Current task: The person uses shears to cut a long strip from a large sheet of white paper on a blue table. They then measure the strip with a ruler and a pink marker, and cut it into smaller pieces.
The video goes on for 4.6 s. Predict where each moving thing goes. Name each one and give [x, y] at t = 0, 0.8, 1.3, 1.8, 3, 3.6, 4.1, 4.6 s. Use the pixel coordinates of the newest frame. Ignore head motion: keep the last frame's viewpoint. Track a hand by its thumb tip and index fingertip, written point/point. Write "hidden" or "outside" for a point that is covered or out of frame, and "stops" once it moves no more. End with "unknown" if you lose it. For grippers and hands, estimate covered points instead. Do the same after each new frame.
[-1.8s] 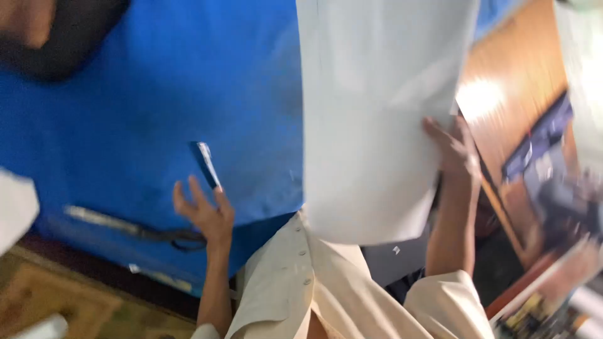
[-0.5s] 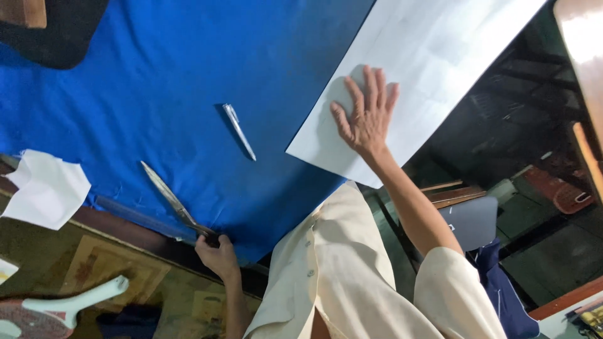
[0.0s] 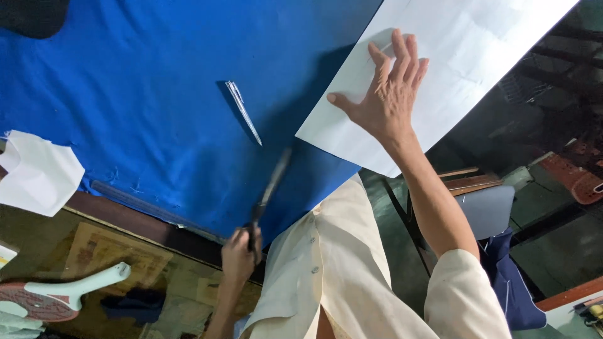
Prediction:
large white paper sheet: [433, 57] [417, 74] [417, 74] [417, 74] [417, 74] [417, 74] [431, 60] [438, 52]
metal tailor shears: [265, 200] [281, 188] [283, 183] [284, 183] [285, 181] [290, 176] [300, 165] [309, 157]
left hand: [257, 233]/[253, 242] [272, 220]/[269, 223] [275, 215]/[271, 219] [274, 215]/[270, 220] [274, 212]/[270, 221] [278, 210]/[274, 220] [288, 200]/[287, 205] [296, 191]/[293, 199]
right hand: [327, 93]/[371, 45] [343, 79]/[378, 33] [347, 80]/[380, 44] [347, 79]/[386, 21] [348, 80]/[380, 42] [352, 70]/[386, 38] [374, 41]/[396, 39] [376, 40]/[399, 35]

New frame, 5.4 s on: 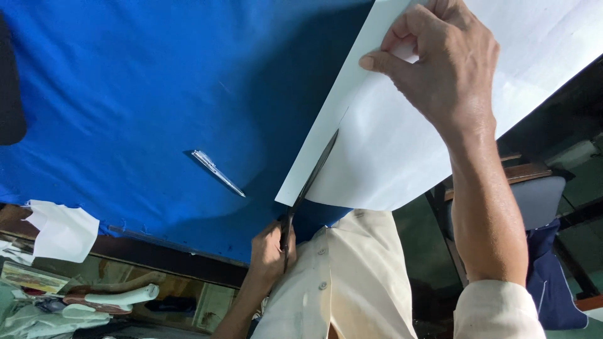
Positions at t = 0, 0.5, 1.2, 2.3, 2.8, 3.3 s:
large white paper sheet: [452, 61] [460, 52] [491, 25] outside outside outside
metal tailor shears: [301, 196] [309, 188] [336, 149] [340, 134] [352, 115] [355, 111]
left hand: [292, 228]/[290, 235] [299, 222]/[295, 228] [310, 209]/[307, 209] [315, 213]/[305, 213] [334, 204]/[323, 198] [349, 233]/[339, 225]
right hand: [365, 54]/[395, 51] [364, 57]/[396, 47] outside outside outside outside

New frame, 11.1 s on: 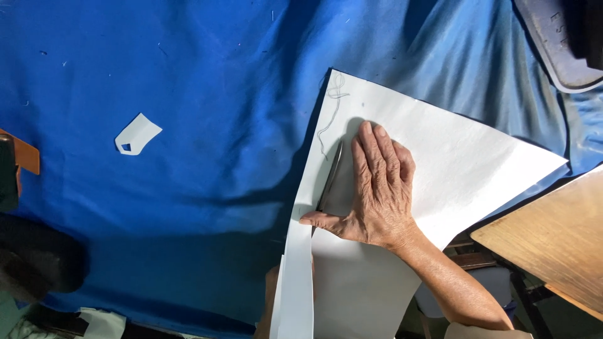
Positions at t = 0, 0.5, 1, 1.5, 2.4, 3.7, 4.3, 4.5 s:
large white paper sheet: [415, 202] [415, 202] [415, 202] [415, 202] [415, 202] [376, 246] [390, 236] [410, 253]
metal tailor shears: hidden hidden hidden [318, 204] [316, 199] [208, 218] [206, 189] [206, 189]
long white paper strip: [298, 264] [298, 264] [298, 264] [298, 264] [298, 264] [71, 188] outside outside
right hand: [300, 222]/[355, 141] [302, 224]/[355, 142] [304, 224]/[357, 139] [307, 226]/[361, 143] [310, 232]/[362, 147] [319, 199]/[342, 164] [405, 308]/[444, 290] [390, 313]/[397, 286]

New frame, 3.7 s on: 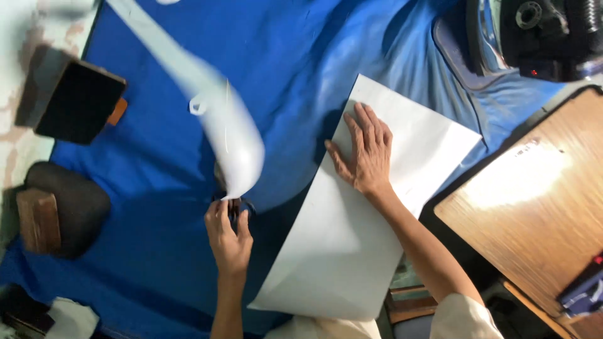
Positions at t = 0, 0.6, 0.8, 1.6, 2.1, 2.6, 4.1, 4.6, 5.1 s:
large white paper sheet: [363, 207] [373, 217] [390, 258] hidden hidden hidden hidden hidden hidden
metal tailor shears: [226, 186] [211, 161] stops
long white paper strip: [198, 80] [123, 266] stops
steel ruler: hidden hidden hidden outside outside outside [155, 301] [153, 290] [153, 290]
white fabric scrap: [72, 319] [72, 319] [72, 319] [72, 319] [72, 319] [72, 319] [72, 319] [41, 312] [31, 250]
blue table cloth: [273, 141] [273, 141] [273, 141] [273, 141] [273, 141] [273, 141] [225, 193] [215, 182] [188, 223]
left hand: [244, 213]/[230, 202] [287, 290]/[288, 293] [276, 305]/[279, 292] [233, 297]/[225, 290] [221, 314]/[206, 315] outside outside [34, 338]/[27, 337] [92, 304]/[76, 299]
right hand: [326, 144]/[345, 114] [385, 257]/[415, 246] [373, 299]/[379, 280] [299, 234]/[299, 231] [248, 308]/[249, 303] [332, 280]/[329, 283] [322, 273]/[338, 254] [323, 274]/[332, 258] [341, 247]/[348, 245]

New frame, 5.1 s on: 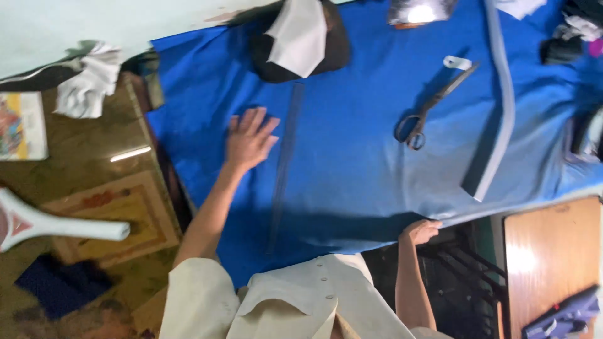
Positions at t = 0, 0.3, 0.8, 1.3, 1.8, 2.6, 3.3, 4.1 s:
long white paper strip: [508, 94] [508, 94] [508, 94] [529, 155] [407, 206] [454, 243] [485, 222] [517, 228]
blue table cloth: [367, 132] [358, 146] [422, 162] stops
left hand: [272, 131]/[273, 115] [211, 104]/[208, 85] [361, 172]/[366, 165] [502, 161]/[510, 157] [349, 206]/[349, 206] [489, 221]/[483, 201] [525, 203]/[508, 216] [545, 218]/[530, 218]
right hand: [437, 223]/[433, 227] [431, 224]/[442, 225] [475, 204]/[512, 210] [494, 219]/[485, 225] [506, 182]/[502, 179] [514, 201]/[501, 201] [506, 199]/[498, 204] [522, 214]/[519, 202]

